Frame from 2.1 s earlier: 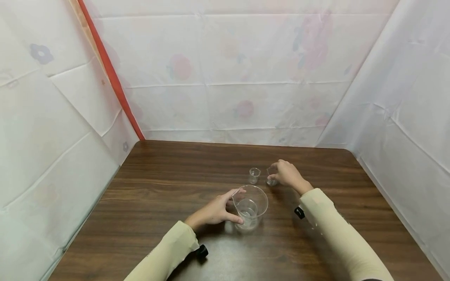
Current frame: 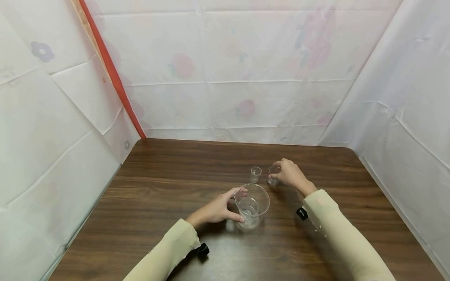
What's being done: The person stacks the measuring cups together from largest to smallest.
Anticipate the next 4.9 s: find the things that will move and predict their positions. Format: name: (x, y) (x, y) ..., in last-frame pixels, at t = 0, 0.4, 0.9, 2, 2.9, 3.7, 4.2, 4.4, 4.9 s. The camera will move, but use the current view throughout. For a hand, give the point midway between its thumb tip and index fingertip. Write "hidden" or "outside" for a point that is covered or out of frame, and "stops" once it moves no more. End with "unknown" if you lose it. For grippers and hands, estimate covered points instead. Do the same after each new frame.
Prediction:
right hand: (265, 172) (267, 170) (266, 168) (264, 166) (263, 165) stops

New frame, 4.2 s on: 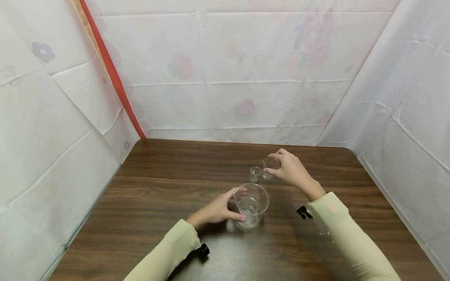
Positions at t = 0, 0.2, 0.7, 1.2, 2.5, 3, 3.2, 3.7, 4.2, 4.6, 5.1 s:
small clear glass measuring beaker: (269, 169) (269, 169) (269, 168) (267, 168) (266, 169) (265, 170) (264, 171) (264, 171) (262, 173) (262, 174) (260, 178)
right hand: (260, 164) (260, 164) (259, 164) (257, 164) (256, 166) (255, 166) (255, 167) (253, 169) (252, 171) (251, 172) (249, 175)

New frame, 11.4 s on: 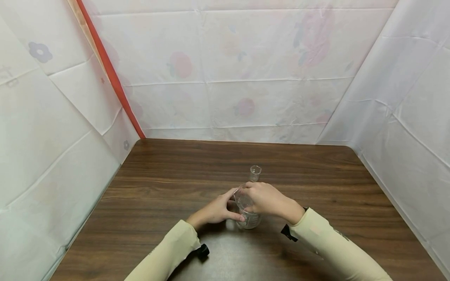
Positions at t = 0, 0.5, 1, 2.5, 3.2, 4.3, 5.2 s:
right hand: (237, 205) (237, 204) (237, 204) (237, 205) (237, 206) (236, 199) (239, 192)

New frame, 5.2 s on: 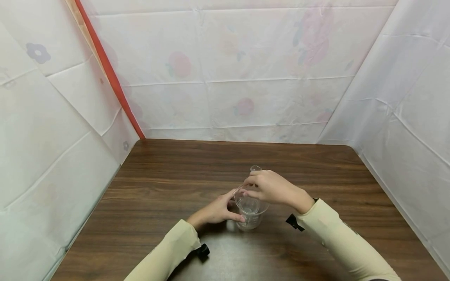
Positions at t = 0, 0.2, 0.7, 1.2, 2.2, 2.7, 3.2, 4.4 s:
right hand: (238, 192) (239, 191) (242, 185) (243, 182) (247, 174) (252, 170) stops

